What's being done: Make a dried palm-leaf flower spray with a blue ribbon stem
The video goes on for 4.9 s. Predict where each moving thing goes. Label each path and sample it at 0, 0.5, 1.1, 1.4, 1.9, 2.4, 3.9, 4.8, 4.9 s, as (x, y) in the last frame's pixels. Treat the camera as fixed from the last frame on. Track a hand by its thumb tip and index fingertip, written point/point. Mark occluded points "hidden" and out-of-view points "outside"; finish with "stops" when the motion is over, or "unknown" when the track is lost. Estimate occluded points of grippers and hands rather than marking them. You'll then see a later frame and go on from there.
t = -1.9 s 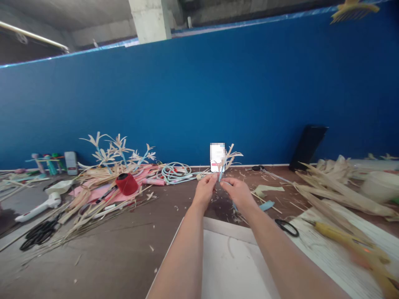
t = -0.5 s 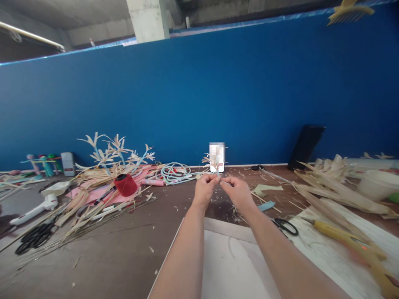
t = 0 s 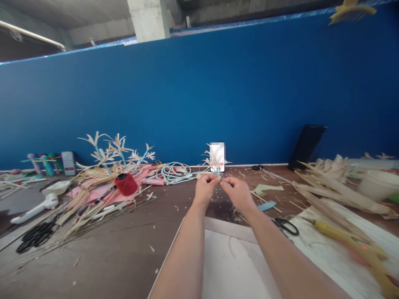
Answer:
palm-leaf flower spray with blue stem: (216, 162) (220, 162) (217, 162) (217, 161) (218, 161) (218, 162) (228, 158) stops
left hand: (219, 178)/(217, 179) (217, 175)/(221, 179) (220, 177)/(220, 180) (219, 177)/(219, 179) (219, 177)/(220, 178) (220, 176)/(219, 178) (221, 177)/(223, 176) (225, 180)/(227, 181) (224, 180)/(226, 180)
right hand: (222, 182)/(220, 184) (221, 182)/(221, 184) (221, 182)/(220, 184) (221, 182)/(220, 184) (222, 180)/(222, 183) (222, 181)/(221, 183) (226, 178)/(224, 180) (228, 177)/(226, 176) (228, 177)/(226, 175)

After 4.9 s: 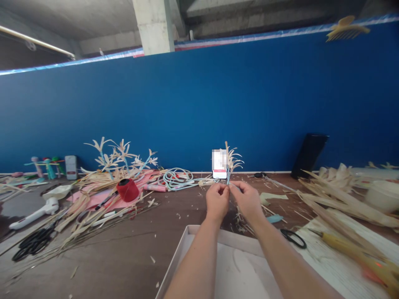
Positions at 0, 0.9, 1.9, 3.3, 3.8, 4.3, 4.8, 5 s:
palm-leaf flower spray with blue stem: (229, 164) (236, 163) (237, 164) (243, 161) (244, 161) (241, 162) stops
light blue ribbon: (274, 219) (253, 219) (273, 211) (256, 215) (259, 215) stops

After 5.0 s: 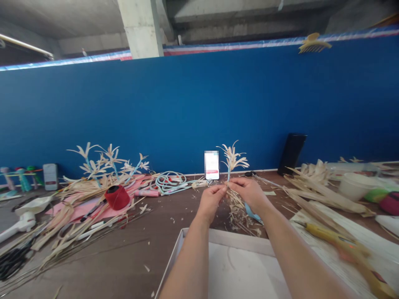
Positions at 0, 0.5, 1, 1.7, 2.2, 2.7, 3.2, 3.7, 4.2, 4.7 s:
palm-leaf flower spray with blue stem: (231, 162) (229, 164) (227, 163) (221, 171) stops
left hand: (226, 187)/(229, 191) (225, 189)/(227, 191) (225, 187)/(228, 190) (222, 189)/(226, 187) (222, 191)/(224, 191) (223, 190)/(224, 191) (222, 190)/(224, 192) (223, 191)/(222, 193) (221, 192)/(221, 196) (222, 193)/(220, 197)
right hand: (228, 183)/(226, 183) (228, 185)/(226, 187) (226, 183)/(225, 185) (223, 192)/(227, 196) (224, 195)/(226, 199) (224, 195)/(226, 200) (224, 196)/(228, 201) (222, 199)/(222, 200) (223, 196)/(227, 201) (224, 197)/(225, 199)

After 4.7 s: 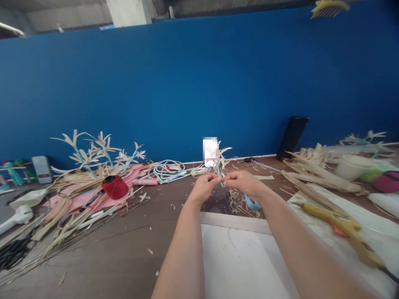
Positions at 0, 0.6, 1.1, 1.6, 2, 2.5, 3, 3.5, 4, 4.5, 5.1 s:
left hand: (222, 178)/(220, 182) (223, 177)/(220, 181) (221, 175)/(218, 178) (220, 174)/(218, 177) (221, 172)/(223, 173) (222, 174)/(223, 176) (221, 173)/(220, 175) stops

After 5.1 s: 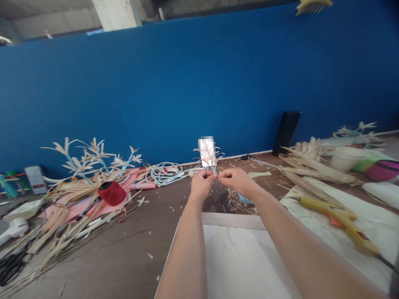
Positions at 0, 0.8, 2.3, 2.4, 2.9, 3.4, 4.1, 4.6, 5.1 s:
light blue ribbon: (245, 200) (246, 200) (245, 200) (245, 200) (247, 201) (248, 200) (251, 201) (247, 199) (262, 192)

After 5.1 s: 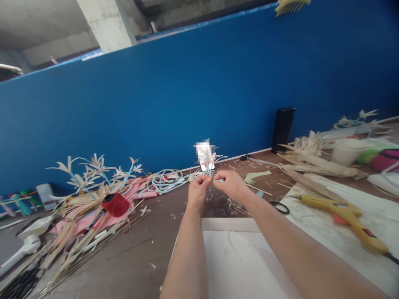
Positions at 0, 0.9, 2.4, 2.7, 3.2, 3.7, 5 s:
light blue ribbon: (259, 194) (258, 194) (240, 203) stops

